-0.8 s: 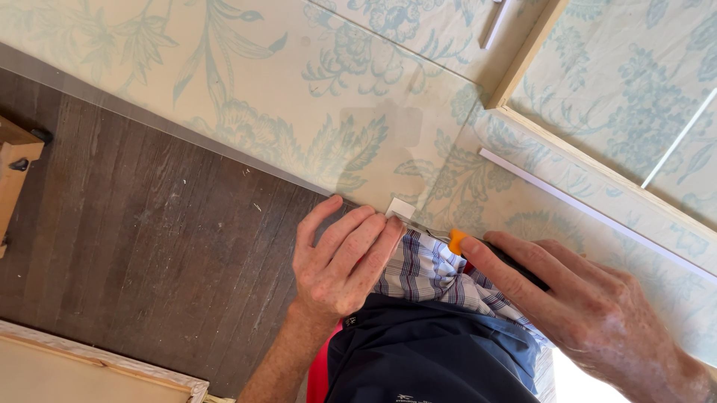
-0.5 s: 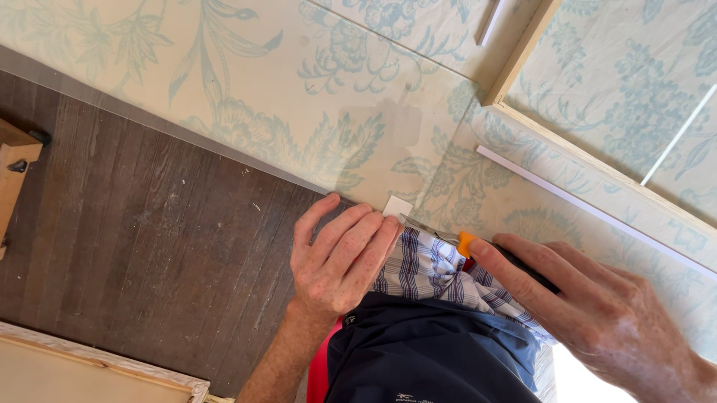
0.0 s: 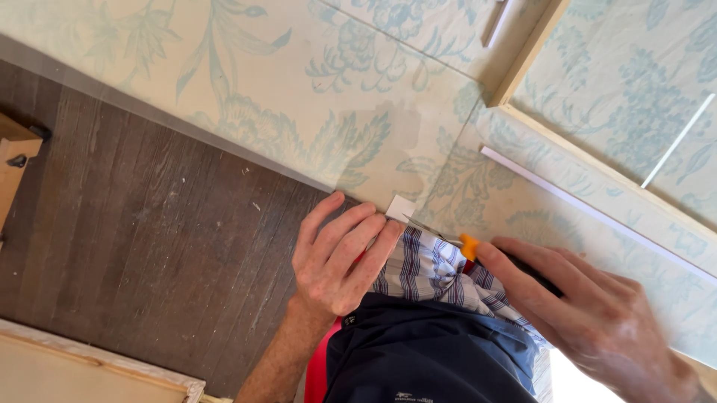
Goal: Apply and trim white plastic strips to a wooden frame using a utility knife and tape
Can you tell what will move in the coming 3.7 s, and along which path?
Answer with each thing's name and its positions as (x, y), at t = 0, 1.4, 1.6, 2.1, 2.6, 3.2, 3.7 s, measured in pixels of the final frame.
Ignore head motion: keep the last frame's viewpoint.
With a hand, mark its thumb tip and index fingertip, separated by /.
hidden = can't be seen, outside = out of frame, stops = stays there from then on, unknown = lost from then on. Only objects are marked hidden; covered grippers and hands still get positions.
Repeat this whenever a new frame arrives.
yellow and black utility knife: (487, 255) (490, 259) (521, 277) (499, 263) (500, 258) (503, 255) (504, 253)
left hand: (393, 223)/(399, 225) (398, 222)/(398, 222) (398, 226)/(397, 225) (414, 227)/(414, 211) (425, 228)/(416, 209) (429, 233)/(422, 206) (426, 235)/(421, 207)
right hand: (513, 278)/(482, 252) (529, 283)/(483, 252) (538, 313)/(522, 270) (497, 299)/(498, 233) (500, 293)/(495, 228) (510, 290)/(493, 224) (513, 287)/(493, 222)

